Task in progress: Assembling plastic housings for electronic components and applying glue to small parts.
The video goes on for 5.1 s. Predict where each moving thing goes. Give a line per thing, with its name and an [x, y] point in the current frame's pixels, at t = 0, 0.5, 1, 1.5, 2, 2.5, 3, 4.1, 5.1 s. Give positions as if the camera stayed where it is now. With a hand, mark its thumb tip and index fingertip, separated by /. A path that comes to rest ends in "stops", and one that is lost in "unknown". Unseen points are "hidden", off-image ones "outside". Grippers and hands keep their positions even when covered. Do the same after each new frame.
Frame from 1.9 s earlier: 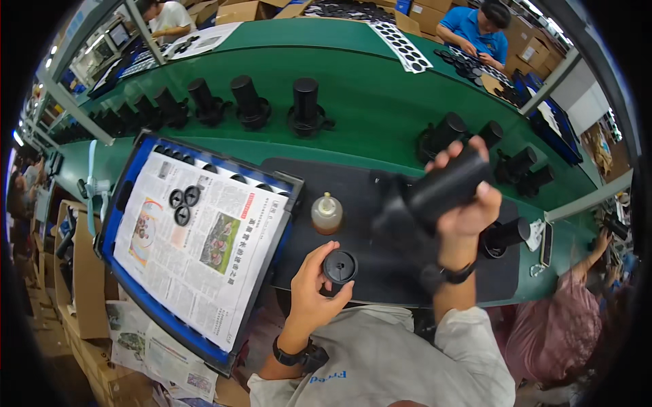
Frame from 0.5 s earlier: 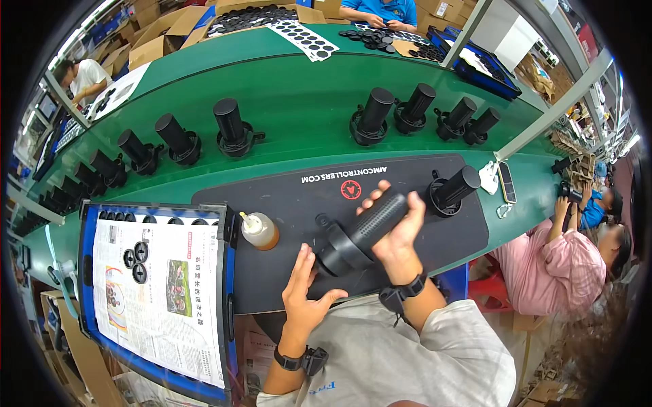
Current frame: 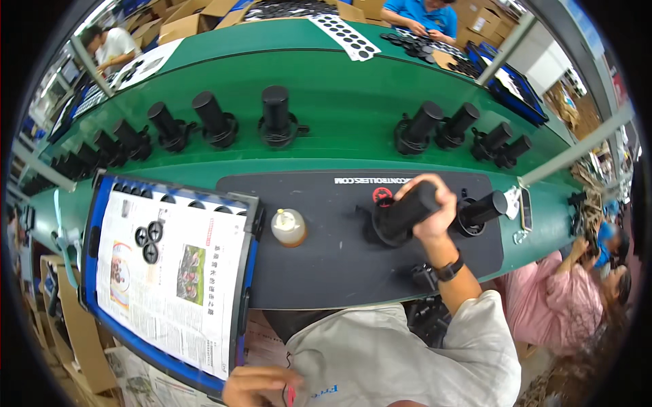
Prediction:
black cylindrical plastic housing: [403, 214] [364, 114] [392, 137] stops
black cylindrical plastic housing: [276, 115] [276, 115] [290, 122] [361, 233] [370, 239] [357, 241] [378, 239] [394, 261] [381, 195]
round black plastic cap: [151, 252] [157, 252] [150, 305] [271, 305] [324, 292] [316, 288] [334, 291] [350, 307] hidden
round black plastic cap: [142, 236] [142, 236] [142, 236] [142, 236] [142, 236] [142, 236] [142, 236] [142, 236] [149, 269]
left hand: outside/[279, 376] [166, 263]/[141, 252] [163, 307]/[140, 286] [288, 321]/[245, 283] [345, 309]/[314, 265] [334, 303]/[303, 265] [346, 307]/[322, 263] [335, 295]/[358, 296] [165, 272]/[143, 252]
right hand: [442, 189]/[414, 180] [386, 89]/[377, 81] [279, 107]/[287, 86] [431, 169]/[393, 99] [424, 180]/[394, 160] [426, 193]/[384, 157] [444, 183]/[403, 166] [472, 205]/[428, 184] [416, 165]/[388, 160]

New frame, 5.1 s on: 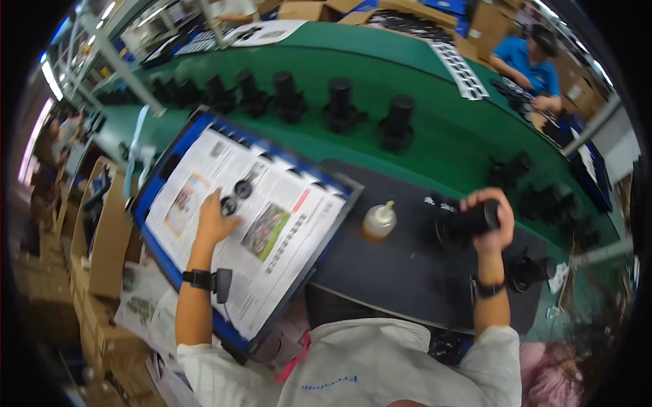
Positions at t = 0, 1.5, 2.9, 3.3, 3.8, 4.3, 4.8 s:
black cylindrical plastic housing: [467, 223] [495, 169] stops
black cylindrical plastic housing: [397, 122] [437, 251] [449, 258] [447, 138] [491, 168] stops
black cylindrical plastic housing: [341, 104] [341, 104] [341, 104] [341, 104] [392, 117] [486, 225] [469, 260]
round black plastic cap: [227, 206] [381, 289] hidden hidden hidden hidden hidden
round black plastic cap: [242, 188] [242, 188] [242, 188] [241, 195] [278, 302] [363, 273] [406, 285]
left hand: [236, 216]/[223, 189] [394, 299]/[382, 259] [259, 227]/[239, 194] [248, 205]/[235, 181] [294, 311]/[269, 274] [372, 288]/[362, 244] [414, 302]/[397, 260]
right hand: [502, 208]/[481, 196] [501, 215]/[478, 190] [479, 248]/[460, 233] [467, 126]/[460, 116] [385, 108]/[397, 87] [508, 200]/[509, 148] [510, 227]/[492, 200]

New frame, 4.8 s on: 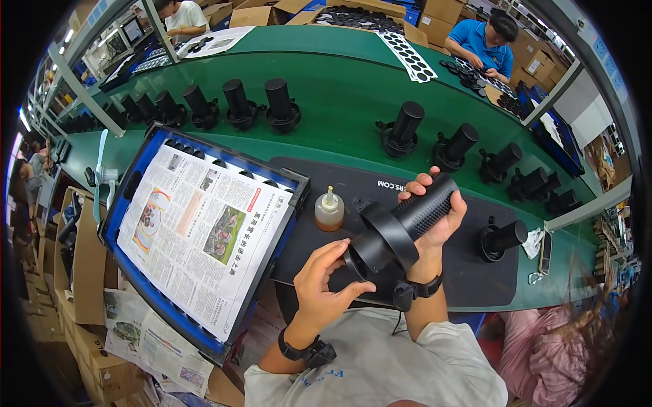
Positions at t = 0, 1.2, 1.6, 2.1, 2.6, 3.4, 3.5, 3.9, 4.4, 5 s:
black cylindrical plastic housing: [402, 224] [424, 251] [441, 234] [402, 159] [378, 140] stops
round black plastic cap: [356, 265] [371, 275] hidden hidden hidden hidden hidden hidden hidden hidden
newspaper sheet: [201, 230] [201, 230] [201, 230] [201, 230] [195, 226] [154, 243] [128, 290] [148, 394] [147, 376] [147, 376]
glue squeeze bottle: [329, 211] [329, 211] [329, 211] [329, 211] [329, 211] [330, 209] [327, 208] [299, 177] [277, 176] [270, 184]
left hand: [373, 282]/[346, 242] [360, 267]/[384, 270] [352, 312]/[353, 270] [235, 304]/[213, 270] [225, 284]/[222, 264] [108, 304]/[103, 297] [92, 347]/[86, 345] [150, 362]/[138, 360] [188, 333]/[170, 314] [189, 333]/[169, 311]
right hand: [462, 193]/[438, 169] [498, 211]/[475, 209] [498, 223]/[466, 219] [439, 137]/[414, 134] [393, 142]/[395, 129] [328, 228]/[331, 199] [329, 225]/[331, 197] [334, 172]/[311, 150] [311, 161]/[301, 155] [298, 165]/[298, 158]

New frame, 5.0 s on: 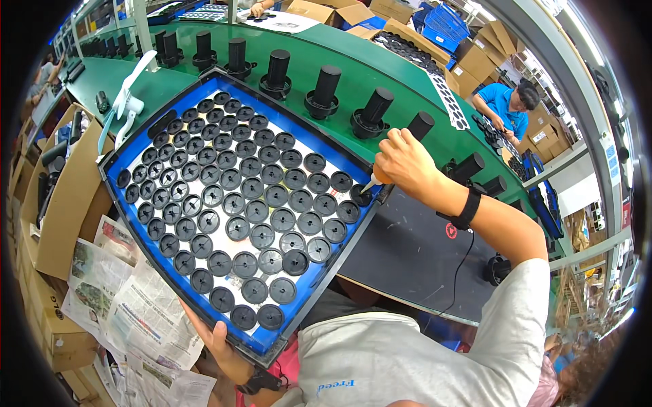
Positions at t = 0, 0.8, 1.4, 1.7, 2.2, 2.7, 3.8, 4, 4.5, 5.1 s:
glue squeeze bottle: [383, 175] [434, 150] [378, 188] [378, 186] [403, 166] [364, 203] [358, 210] [354, 214] [349, 215] [332, 235]
right hand: [392, 167]/[395, 162] [439, 168]/[433, 129] [396, 188]/[375, 180] [397, 187]/[377, 178] [415, 181]/[391, 153] [383, 201]/[360, 191] [374, 206]/[351, 199] [371, 211]/[347, 204] [369, 212]/[346, 203] [362, 233]/[326, 223]

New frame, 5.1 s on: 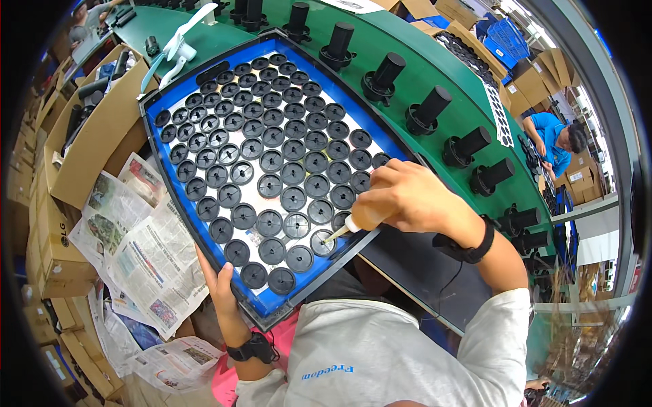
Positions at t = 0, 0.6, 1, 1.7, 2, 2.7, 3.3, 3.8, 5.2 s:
glue squeeze bottle: [369, 213] [355, 215] [341, 230] [335, 236] [317, 247] [309, 254] [282, 243] [296, 212] [345, 194]
left hand: [229, 266]/[202, 236] [228, 266]/[202, 237] [227, 264]/[210, 233] [223, 261]/[209, 234] [227, 263]/[216, 236] stops
right hand: [395, 219]/[364, 200] [380, 220]/[352, 199] [366, 233]/[334, 221] [362, 235]/[328, 217] [345, 245]/[310, 236] [337, 250]/[301, 239] [306, 242]/[272, 234] [319, 230]/[282, 204] [372, 204]/[335, 184]

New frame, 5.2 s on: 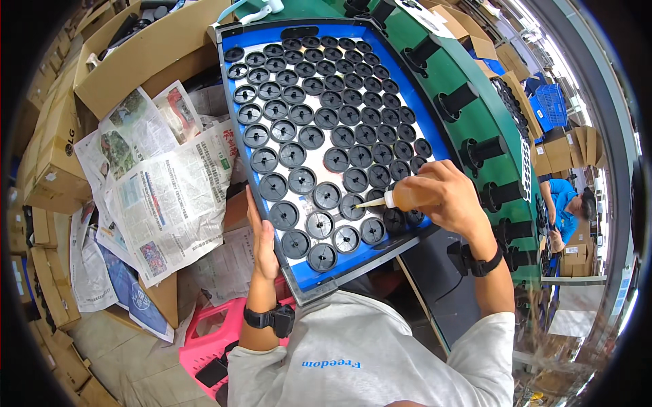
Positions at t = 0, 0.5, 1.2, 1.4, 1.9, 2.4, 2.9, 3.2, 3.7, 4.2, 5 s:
glue squeeze bottle: [414, 194] [431, 194] [440, 180] [446, 187] [434, 193] [458, 190] [450, 194] [487, 172] [464, 191] [501, 171] [475, 179]
right hand: [431, 210]/[411, 182] [446, 210]/[433, 177] [442, 204]/[436, 167] [454, 202]/[445, 172] [444, 206]/[431, 180] [466, 204]/[459, 177] [457, 207]/[447, 181] [482, 192]/[491, 161] [470, 203]/[464, 179] [491, 187]/[502, 160] [484, 188]/[476, 173]

